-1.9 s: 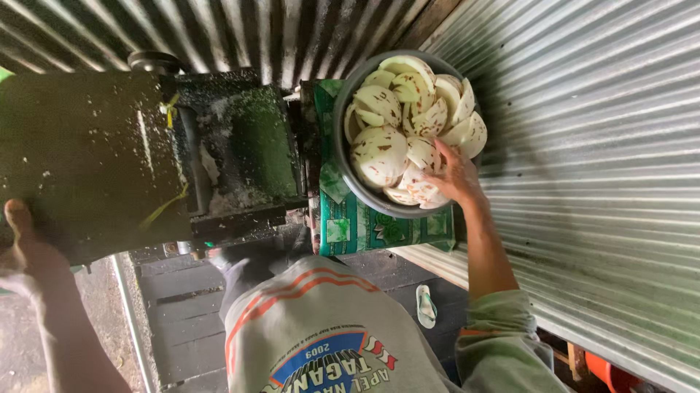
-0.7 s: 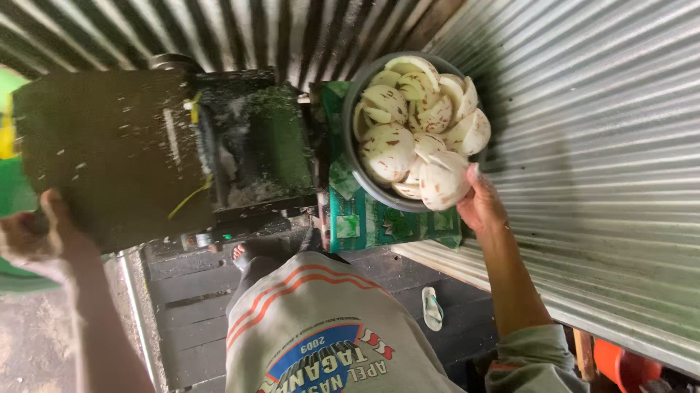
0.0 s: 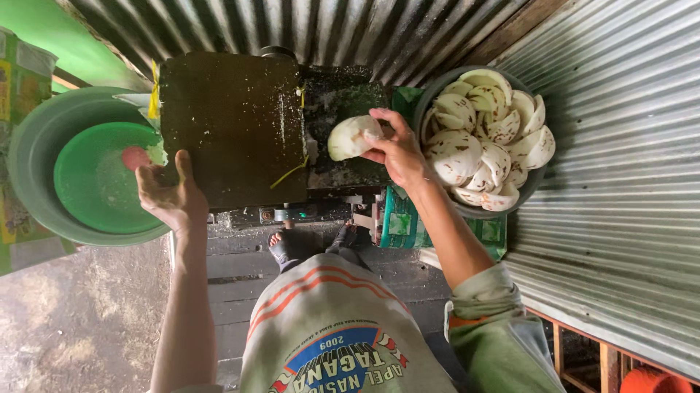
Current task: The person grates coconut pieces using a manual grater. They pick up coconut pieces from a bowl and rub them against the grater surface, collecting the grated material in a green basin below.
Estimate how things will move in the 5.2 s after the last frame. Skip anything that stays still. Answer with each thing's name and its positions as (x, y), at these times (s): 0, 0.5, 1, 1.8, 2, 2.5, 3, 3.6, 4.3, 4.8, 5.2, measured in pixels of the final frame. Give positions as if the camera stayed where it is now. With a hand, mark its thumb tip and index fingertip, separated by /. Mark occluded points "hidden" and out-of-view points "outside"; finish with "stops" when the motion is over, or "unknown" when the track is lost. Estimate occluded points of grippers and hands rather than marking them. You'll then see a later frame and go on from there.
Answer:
white coconut piece: (354, 138) (335, 141) (326, 134) (321, 132) (320, 131) (316, 132) (318, 137) (316, 138) (315, 133) (315, 138) (320, 134)
right hand: (369, 139)/(372, 121) (345, 158)/(342, 125) (336, 153)/(340, 126) (330, 147)/(340, 122) (332, 145)/(340, 119) (325, 144)/(334, 121) (331, 150)/(335, 127) (325, 151)/(330, 134) (326, 154)/(324, 138) (328, 150)/(325, 141) (327, 140)/(329, 123)

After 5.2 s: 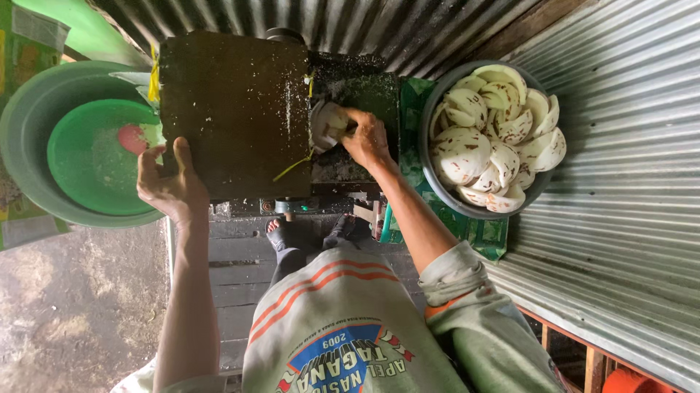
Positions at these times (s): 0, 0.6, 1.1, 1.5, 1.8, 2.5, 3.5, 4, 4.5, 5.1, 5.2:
right hand: (335, 132)/(338, 113) (333, 131)/(333, 105) (352, 115)/(350, 92) (344, 126)/(338, 114) (340, 125)/(338, 119) (337, 124)/(323, 104) (329, 128)/(330, 120) (346, 130)/(346, 105) (344, 136)/(346, 123) (347, 129)/(344, 137) (345, 135)/(340, 133)

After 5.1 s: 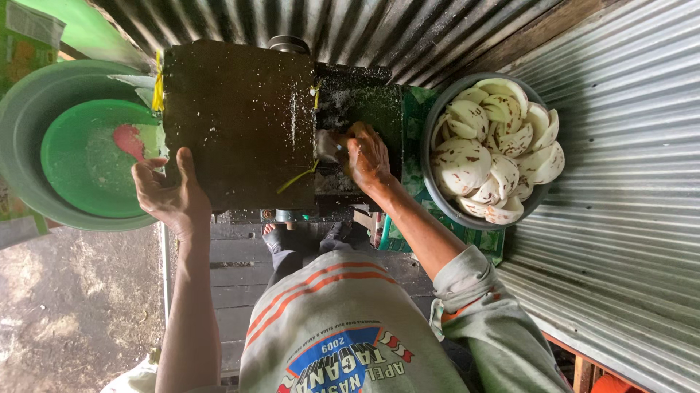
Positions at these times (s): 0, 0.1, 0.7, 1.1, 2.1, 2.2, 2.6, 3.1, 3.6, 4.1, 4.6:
left hand: (181, 149)/(168, 171) (182, 149)/(168, 170) (182, 147)/(167, 170) (181, 148)/(167, 171) (180, 148)/(166, 170) (179, 148)/(166, 171) (180, 149)/(165, 171) (177, 149)/(166, 174) (172, 150)/(160, 171) (167, 155)/(157, 170) (179, 162)/(187, 154)
right hand: (352, 142)/(349, 150) (350, 148)/(345, 146) (341, 140)/(331, 130) (344, 137)/(332, 134) (342, 123)/(345, 142) (342, 124)/(343, 139) (337, 129)/(326, 135) (335, 123)/(329, 119) (334, 128)/(329, 122) (511, 182)/(524, 171) (507, 193)/(528, 172)

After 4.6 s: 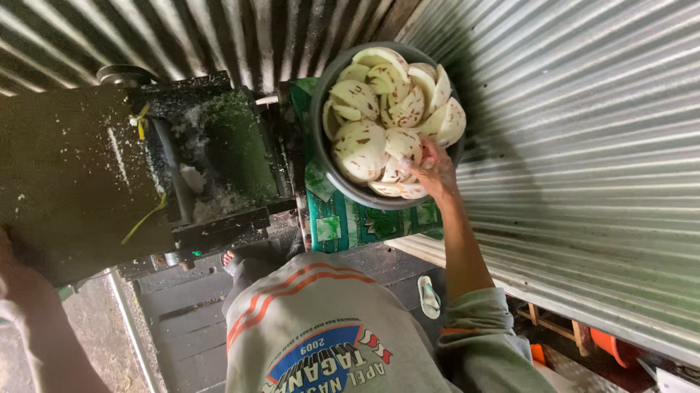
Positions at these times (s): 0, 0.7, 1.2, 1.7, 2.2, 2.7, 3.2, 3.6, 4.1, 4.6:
white coconut piece: (404, 147) (303, 147) (220, 185) (208, 182) (197, 174) (195, 171) (197, 166) (191, 168) stops
left hand: outside/(17, 229) outside outside outside outside outside outside stops
right hand: (406, 166)/(420, 139) (323, 164)/(318, 123) (231, 196)/(221, 160) (215, 180)/(224, 168) (219, 177)/(203, 159) (216, 172)/(211, 166) (221, 169)/(213, 163) (204, 160)/(189, 148) (213, 169)/(198, 156) (211, 170)/(196, 153)

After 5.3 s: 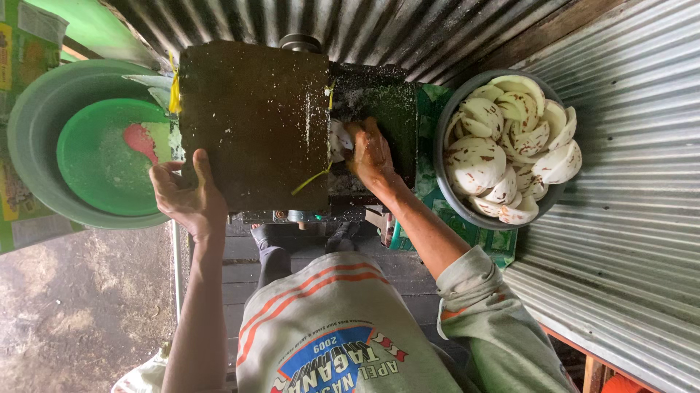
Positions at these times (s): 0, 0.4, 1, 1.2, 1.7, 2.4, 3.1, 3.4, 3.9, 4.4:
right hand: (353, 146)/(346, 130) (356, 138)/(349, 130) (354, 154)/(349, 144) (359, 154)/(351, 142) (355, 150)/(357, 150) (354, 137)/(352, 137) (371, 140)/(362, 133) (346, 142)/(347, 132) (348, 124)/(340, 141) (353, 138)/(342, 139)

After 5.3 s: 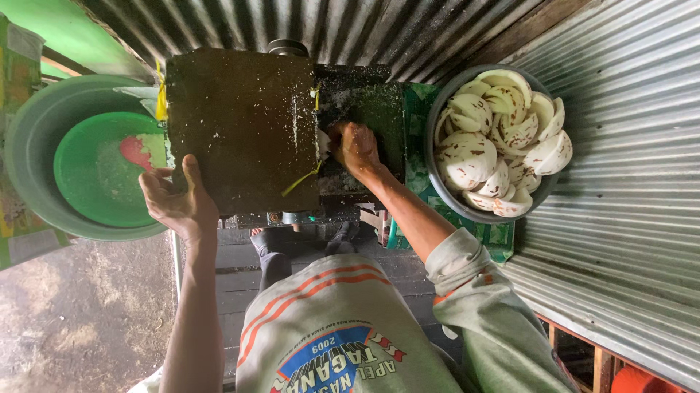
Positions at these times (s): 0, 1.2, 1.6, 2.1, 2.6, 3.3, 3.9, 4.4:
white coconut piece: (324, 143) (368, 121) hidden hidden hidden hidden hidden hidden
white coconut piece: (551, 152) (551, 152) (560, 159) (572, 153) (560, 141) (374, 142) (340, 144) (337, 141)
left hand: (188, 155)/(174, 180) (173, 163)/(163, 169) (167, 167)/(179, 160) (187, 164)/(193, 152) (161, 168)/(164, 175) (185, 155)/(174, 179) stops
right hand: (346, 124)/(350, 145) (379, 130)/(378, 126) (570, 165)/(590, 159) (554, 172)/(603, 159) (585, 142)/(578, 127) (385, 138)/(374, 120) (352, 160)/(347, 134) (363, 156)/(350, 140)

